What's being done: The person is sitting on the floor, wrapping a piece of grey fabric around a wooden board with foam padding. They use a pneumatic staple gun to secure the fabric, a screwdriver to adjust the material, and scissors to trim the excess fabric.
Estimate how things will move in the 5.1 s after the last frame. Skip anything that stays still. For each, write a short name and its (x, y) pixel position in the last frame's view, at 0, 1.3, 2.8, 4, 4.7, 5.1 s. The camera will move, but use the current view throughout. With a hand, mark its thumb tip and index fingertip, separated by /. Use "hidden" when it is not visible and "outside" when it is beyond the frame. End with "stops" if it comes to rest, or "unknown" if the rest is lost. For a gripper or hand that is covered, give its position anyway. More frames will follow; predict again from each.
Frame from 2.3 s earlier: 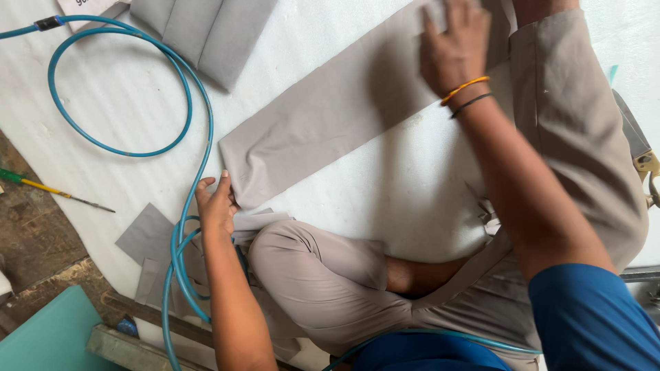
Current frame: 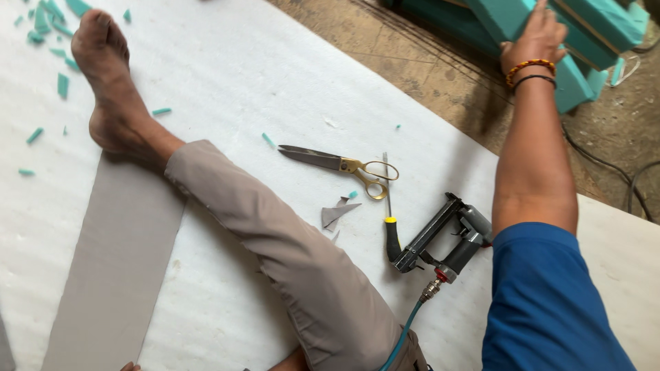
foam-padded wooden board: (526, 41) (81, 323) (89, 301) (98, 313) (106, 300) (114, 290)
right hand: (505, 44)/outside (160, 259)/(67, 271) (118, 190)/(131, 180) (137, 190)/(148, 184) (154, 279)/(118, 276) (151, 274)/(134, 262)

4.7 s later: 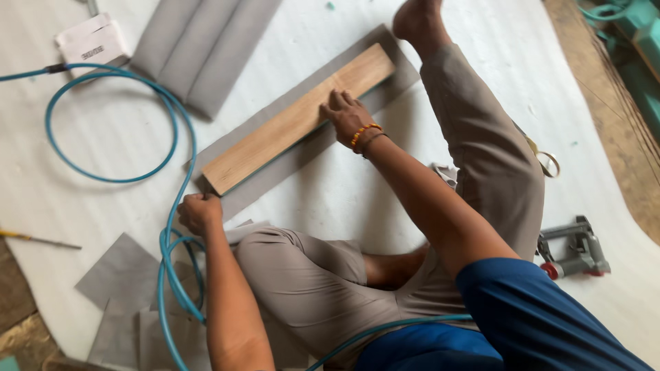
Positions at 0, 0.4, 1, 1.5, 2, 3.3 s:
grey fabric strip: (309, 144) (311, 152) (305, 135) (266, 123) (268, 120) (281, 119)
left hand: (211, 195)/(205, 199) (207, 200)/(205, 203) (195, 195)/(199, 202) (190, 195)/(194, 199) (193, 189)/(196, 190) (209, 167)/(212, 176)
right hand: (345, 125)/(323, 105) (335, 123)/(324, 108) (245, 171)/(245, 164) (219, 192)/(218, 176) (228, 188)/(225, 178) (230, 186)/(203, 182)

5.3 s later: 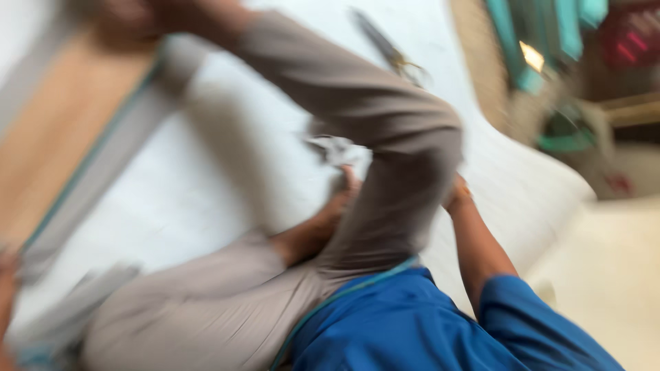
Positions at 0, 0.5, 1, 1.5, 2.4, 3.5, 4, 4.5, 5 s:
grey fabric strip: (113, 160) (167, 134) (155, 157) (160, 136) (87, 67) (56, 86) (73, 82) (64, 74) (132, 125)
foam-padded wooden board: (67, 118) (126, 105) (111, 141) (118, 94) (128, 94) (102, 99) (118, 91) (114, 85) (85, 97)
pneumatic staple gun: hidden hidden (40, 120) (27, 188) (75, 194) (64, 202) (38, 168) (15, 200) (211, 155)
left hand: (81, 213)/(50, 181) (73, 238)/(26, 210) (69, 238)/(29, 208) (67, 237)/(39, 205) (76, 229)/(47, 203) (79, 228)/(19, 195) (74, 230)/(34, 200) (72, 225)/(52, 202) (39, 216)/outside
right hand: (444, 151)/(435, 159) (347, 43)/(354, 34) (29, 197)/(24, 154) (26, 220)/(21, 195) (84, 222)/(77, 203) (85, 224)/(79, 207) (60, 197)/(52, 179) (42, 214)/(36, 194) (67, 57)/outside

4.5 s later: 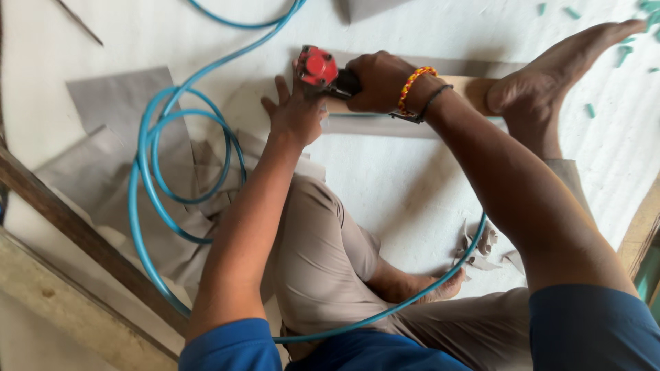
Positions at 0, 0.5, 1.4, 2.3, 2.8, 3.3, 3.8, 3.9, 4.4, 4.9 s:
grey fabric strip: (443, 65) (428, 115) (402, 105) hidden hidden (347, 79) (384, 92) (394, 94) (404, 109) (409, 102)
foam-padded wooden board: (454, 93) (435, 82) (413, 75) hidden hidden (348, 44) (391, 58) (398, 62) (413, 75) (409, 65)
pneumatic staple gun: (330, 77) (421, 169) (533, 282) (496, 285) (494, 269) (502, 281) hidden hidden hidden hidden
left hand: (322, 116)/(329, 95) (323, 96)/(336, 61) (289, 86)/(304, 47) unknown
right hand: (359, 104)/(364, 92) (521, 80)/(633, 27) (538, 82)/(504, 89) (508, 274)/(505, 276) (492, 298)/(479, 297) (494, 294)/(476, 299) (490, 69)/(492, 86) (492, 49)/(496, 67) (494, 30)/(503, 39) (509, 36)/(521, 33)

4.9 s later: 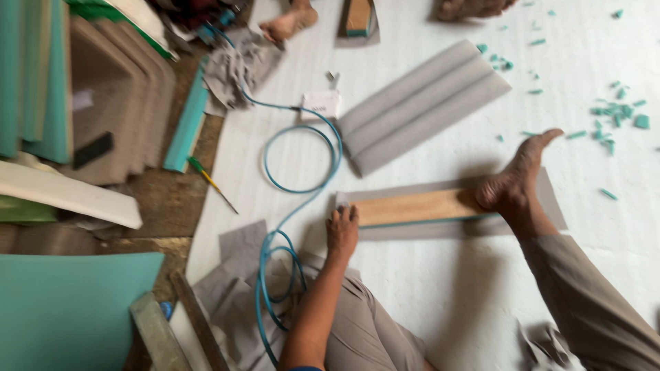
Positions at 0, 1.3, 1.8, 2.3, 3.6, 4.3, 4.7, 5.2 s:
grey fabric strip: (449, 229) (436, 226) (436, 225) (439, 226) (430, 181) stops
screwdriver with black and yellow handle: hidden (383, 186) (387, 188) (391, 190) (382, 207) (381, 208) (371, 219) (382, 216)
right hand: (507, 169)/(519, 164) (384, 192)/(390, 190) (384, 193)/(390, 199) (391, 197)/(400, 198) (383, 216)/(392, 211) (383, 217)/(391, 209) (378, 225)/(380, 214) (383, 224)/(393, 217)

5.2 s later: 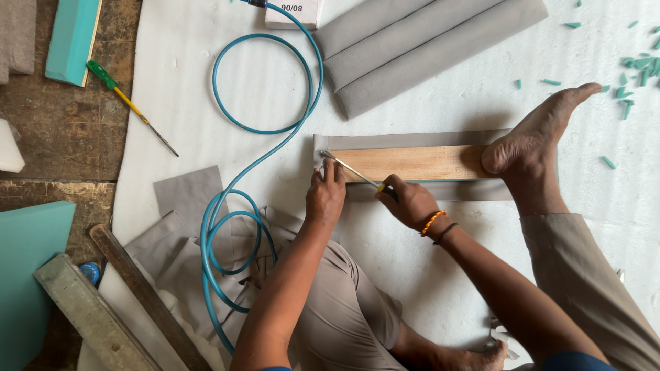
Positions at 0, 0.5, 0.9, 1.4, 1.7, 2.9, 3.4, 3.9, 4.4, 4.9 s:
grey fabric strip: (435, 139) (430, 138) (428, 189) (431, 190) (428, 188) (432, 182) (422, 188) (419, 189) (424, 135) (425, 136)
screwdriver with black and yellow handle: (381, 188) (384, 168) (388, 152) (389, 151) (386, 146) (379, 144) (377, 152) (378, 152) (386, 160) (384, 165)
right hand: (378, 194)/(389, 185) (384, 175)/(390, 164) (390, 158)/(391, 151) (389, 155)/(389, 151) (388, 153)/(389, 149) (379, 153)/(381, 144) (374, 162)/(381, 149) (379, 163)/(386, 151) (387, 169)/(392, 158) (386, 172)/(391, 162)

